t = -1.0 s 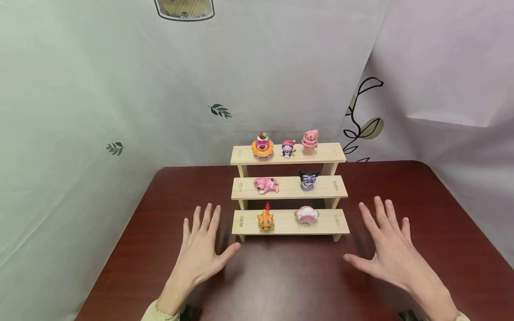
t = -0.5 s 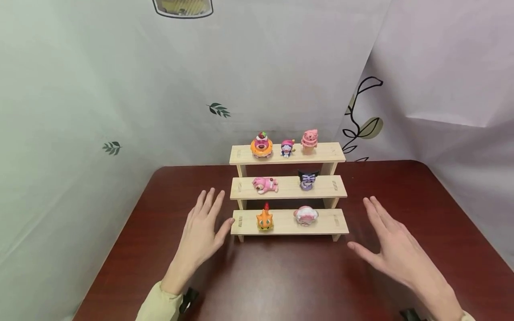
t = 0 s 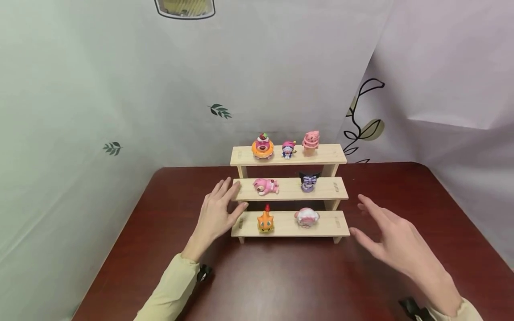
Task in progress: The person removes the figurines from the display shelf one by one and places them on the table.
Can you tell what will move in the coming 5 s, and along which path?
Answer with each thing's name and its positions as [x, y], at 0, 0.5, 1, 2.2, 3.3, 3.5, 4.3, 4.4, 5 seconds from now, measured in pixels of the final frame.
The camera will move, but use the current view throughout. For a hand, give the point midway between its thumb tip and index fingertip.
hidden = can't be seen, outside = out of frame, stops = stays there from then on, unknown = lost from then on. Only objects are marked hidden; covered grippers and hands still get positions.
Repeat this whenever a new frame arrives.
pink ice-cream cone figurine: [311, 143] [311, 143] [311, 143] [311, 143] [312, 144] [312, 144] [301, 156] [300, 158] [293, 173]
right hand: [356, 214] [349, 200] [336, 166] [312, 143] [309, 143] [309, 144] [298, 156] [297, 159] [290, 175]

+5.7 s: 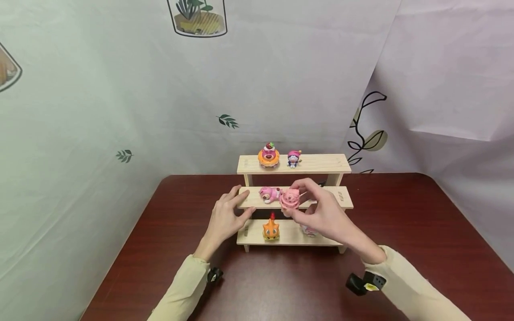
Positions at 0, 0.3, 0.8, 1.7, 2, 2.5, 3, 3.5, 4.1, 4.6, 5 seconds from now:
pink ice-cream cone figurine: [290, 201] [285, 210] [277, 224] [261, 253] [256, 260] [249, 268] [245, 271] [240, 273] [238, 275] stops
right hand: [285, 205] [280, 214] [272, 229] [255, 258] [251, 265] [243, 274] [239, 277] [234, 278] [232, 282] stops

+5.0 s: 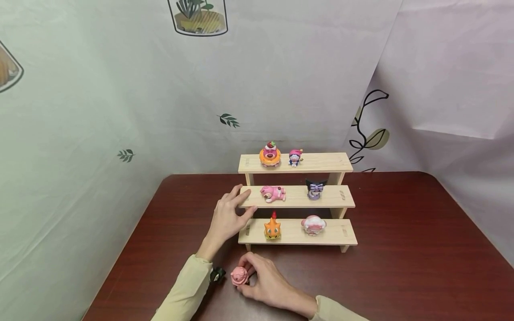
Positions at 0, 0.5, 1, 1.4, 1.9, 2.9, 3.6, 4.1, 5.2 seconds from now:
right hand: [234, 284] [235, 282] [246, 281] [260, 277] [273, 256] [294, 215] [303, 192] [306, 177] [308, 159]

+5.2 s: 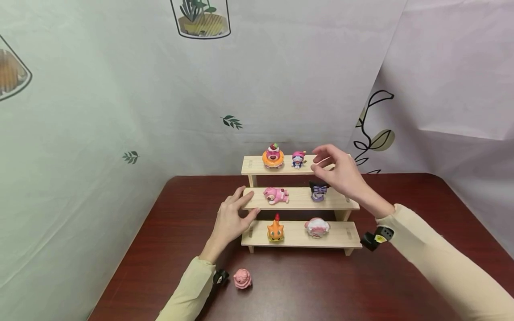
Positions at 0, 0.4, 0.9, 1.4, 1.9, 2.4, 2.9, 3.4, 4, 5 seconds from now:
small purple figurine with pink hat: [299, 160] [299, 160] [299, 160] [298, 159] [298, 160] [298, 160] [298, 160] [297, 160] [299, 160] [297, 175]
right hand: [311, 160] [310, 159] [305, 158] [299, 157] [295, 158] [294, 158] [293, 158] [293, 158] [294, 159] [292, 173]

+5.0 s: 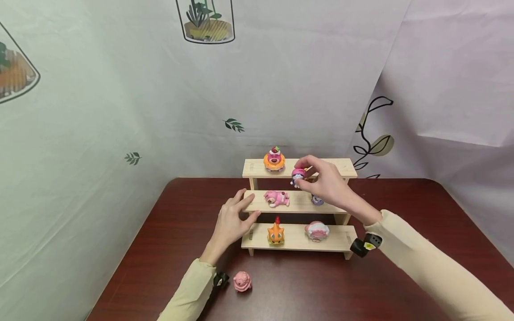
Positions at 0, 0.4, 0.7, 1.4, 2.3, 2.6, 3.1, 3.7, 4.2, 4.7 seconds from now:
small purple figurine with pink hat: [298, 177] [295, 186] [295, 193] [294, 211] [294, 228] [291, 233] [288, 244] [283, 259] [277, 268] [273, 274]
right hand: [294, 176] [291, 186] [290, 193] [289, 213] [289, 230] [287, 236] [284, 246] [277, 263] [271, 274] [267, 279]

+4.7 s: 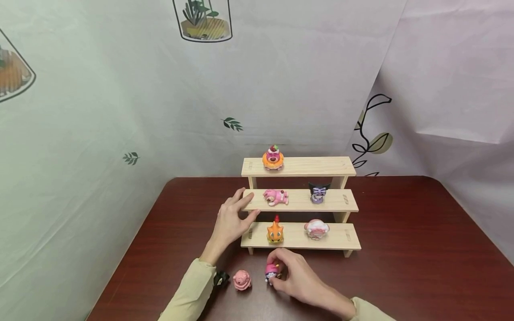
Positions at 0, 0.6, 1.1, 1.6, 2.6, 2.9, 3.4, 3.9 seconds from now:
small purple figurine with pink hat: [272, 273] [267, 276] [266, 277] [263, 279] stops
right hand: [266, 278] [262, 281] [260, 283] [259, 284] stops

